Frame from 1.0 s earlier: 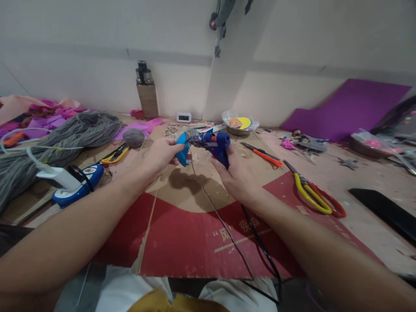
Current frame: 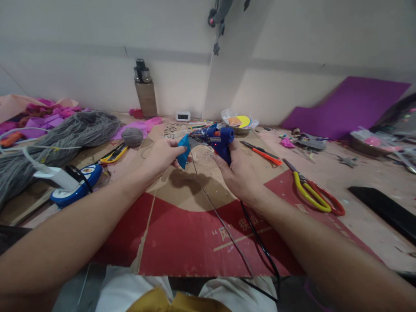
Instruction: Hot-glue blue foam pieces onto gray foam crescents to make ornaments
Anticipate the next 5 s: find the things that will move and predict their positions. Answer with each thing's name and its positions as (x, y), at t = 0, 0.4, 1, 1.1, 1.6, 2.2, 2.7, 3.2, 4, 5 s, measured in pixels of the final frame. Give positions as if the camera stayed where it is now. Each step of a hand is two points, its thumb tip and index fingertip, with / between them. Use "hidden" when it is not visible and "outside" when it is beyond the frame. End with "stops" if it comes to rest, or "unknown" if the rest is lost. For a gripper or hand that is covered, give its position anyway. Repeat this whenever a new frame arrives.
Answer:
blue hot glue gun: (218, 139) (220, 136) (240, 145) (240, 153) (241, 157) stops
blue foam crescent partly wrapped in gray yarn: (187, 145) (188, 145) (184, 137) (182, 135) (179, 134) (188, 149) (176, 132) (155, 115) (176, 131) (177, 135)
gray yarn strand: (214, 209) (214, 209) (213, 208) (213, 208) (221, 202) (236, 215) (236, 213) (231, 188) (233, 216) (233, 214)
left hand: (188, 149)/(190, 153) (189, 151)/(190, 155) (184, 142)/(185, 145) (182, 140)/(183, 142) (179, 139)/(180, 142) (190, 154)/(193, 157) (176, 139)/(177, 142) (157, 124)/(158, 125) (177, 136)/(177, 139) (176, 139)/(176, 139)
right hand: (215, 154)/(215, 139) (217, 153)/(216, 137) (236, 151)/(243, 154) (242, 146)/(250, 152) (192, 154)/(196, 149) (194, 147)/(197, 153) (198, 158)/(200, 154) (186, 92)/(189, 104) (183, 155)/(189, 147) (198, 145)/(192, 147)

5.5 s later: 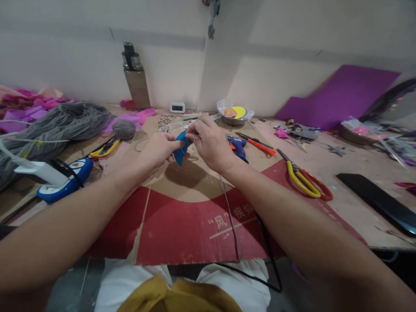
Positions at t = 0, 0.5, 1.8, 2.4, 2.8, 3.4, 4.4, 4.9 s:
blue foam crescent partly wrapped in gray yarn: (177, 135) (185, 146) (193, 140) (196, 143) (197, 142) (198, 151) (197, 152) (195, 153)
gray yarn strand: (228, 204) (228, 202) (226, 194) (225, 192) (225, 193) (227, 196) (225, 199) (226, 200)
right hand: (188, 133)/(187, 137) (190, 131)/(191, 136) (191, 128)/(199, 131) (193, 127)/(203, 131) (195, 128)/(201, 133) (199, 143)/(206, 149) stops

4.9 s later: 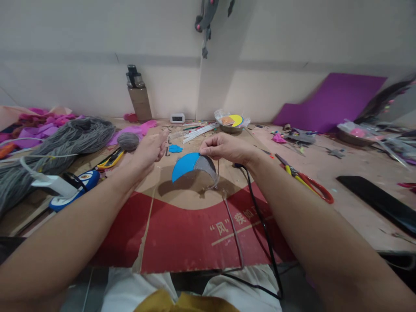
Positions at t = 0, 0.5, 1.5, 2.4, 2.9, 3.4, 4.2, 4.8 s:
blue hot glue gun: (237, 165) (237, 165) (237, 165) (237, 165) (225, 145) (229, 147) (240, 122) (228, 134)
blue foam crescent partly wrapped in gray yarn: (196, 162) (195, 158) hidden (180, 137) (181, 138) (180, 139) (180, 141) (177, 139)
gray yarn strand: (227, 206) (227, 206) (226, 198) (216, 189) (208, 190) (204, 192) (209, 195) (209, 193)
left hand: (170, 131)/(163, 148) (199, 166)/(191, 168) unknown
right hand: (199, 152)/(207, 157) (196, 150)/(201, 156) (196, 134)/(195, 149) (196, 146)/(194, 148) (224, 147)/(229, 151) (236, 155)/(236, 155) (234, 135)/(238, 134) (225, 153)/(220, 133)

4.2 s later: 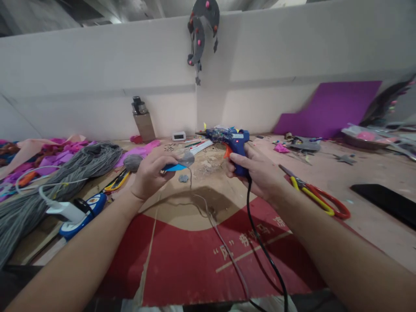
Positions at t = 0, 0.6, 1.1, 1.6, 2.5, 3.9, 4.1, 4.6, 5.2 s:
blue hot glue gun: (233, 143) (223, 155) (223, 155) (224, 155) (223, 156) hidden hidden hidden (243, 170)
blue foam crescent partly wrapped in gray yarn: (181, 162) (178, 160) (178, 161) (178, 160) (179, 161) (189, 167) (191, 169) (195, 177) (195, 178)
gray yarn strand: (211, 215) (212, 213) (212, 214) (212, 213) (212, 213) (230, 214) stops
left hand: (175, 168)/(177, 165) (175, 168)/(174, 163) (175, 168)/(174, 163) (175, 168)/(174, 163) (175, 168)/(174, 163) (187, 168)/(184, 167) (190, 171)/(186, 169) (192, 179)/(191, 175) (192, 179)/(189, 177)
right hand: (230, 155)/(233, 152) (223, 172)/(216, 153) (223, 171)/(216, 151) (223, 171)/(217, 151) (221, 171)/(215, 152) (205, 165)/(202, 169) (206, 163)/(201, 167) (201, 165)/(200, 168) (195, 173)/(200, 176)

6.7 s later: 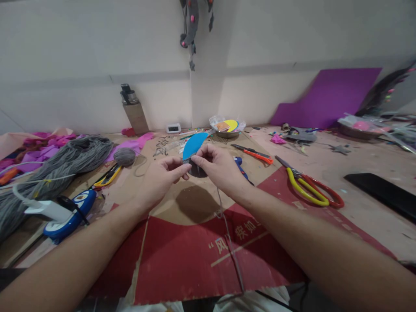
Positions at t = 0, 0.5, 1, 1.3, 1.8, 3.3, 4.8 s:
blue hot glue gun: (239, 162) (239, 162) (239, 162) (239, 162) (239, 162) (239, 162) (225, 162)
blue foam crescent partly wrapped in gray yarn: (191, 154) (191, 155) (190, 155) (190, 156) (188, 156) (189, 153) (172, 143)
gray yarn strand: (222, 211) (222, 212) (222, 212) (222, 212) (224, 212) (222, 211) (198, 217)
left hand: (192, 165)/(189, 170) (190, 162)/(186, 162) (187, 160)/(183, 163) (186, 159)/(183, 161) (183, 158)/(180, 162) (179, 154)/(179, 158) (167, 148)/(164, 149)
right hand: (193, 156)/(199, 160) (193, 157)/(199, 162) (193, 157)/(198, 163) (192, 158)/(197, 163) (192, 157)/(197, 163) (195, 151)/(200, 160) (226, 167)/(236, 170)

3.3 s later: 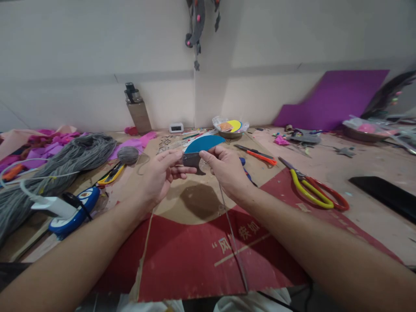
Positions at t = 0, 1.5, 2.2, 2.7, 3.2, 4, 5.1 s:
blue hot glue gun: (242, 163) (229, 162) (237, 138) (214, 152) (209, 156) (211, 155) (216, 152)
blue foam crescent partly wrapped in gray yarn: (193, 152) (177, 142) (177, 146) (181, 150) (181, 151) (180, 150) (179, 147)
gray yarn strand: (226, 211) (202, 216) stops
left hand: (184, 153)/(183, 157) (172, 147)/(168, 148) (172, 150)/(171, 152) (176, 152)/(176, 154) (179, 153)/(178, 155) (177, 152)/(177, 156) (175, 150)/(174, 153)
right hand: (200, 151)/(204, 159) (230, 167)/(239, 170) (226, 154)/(226, 146) (211, 166)/(209, 158) (209, 169)/(205, 157) (209, 168)/(206, 153) (212, 165)/(212, 153)

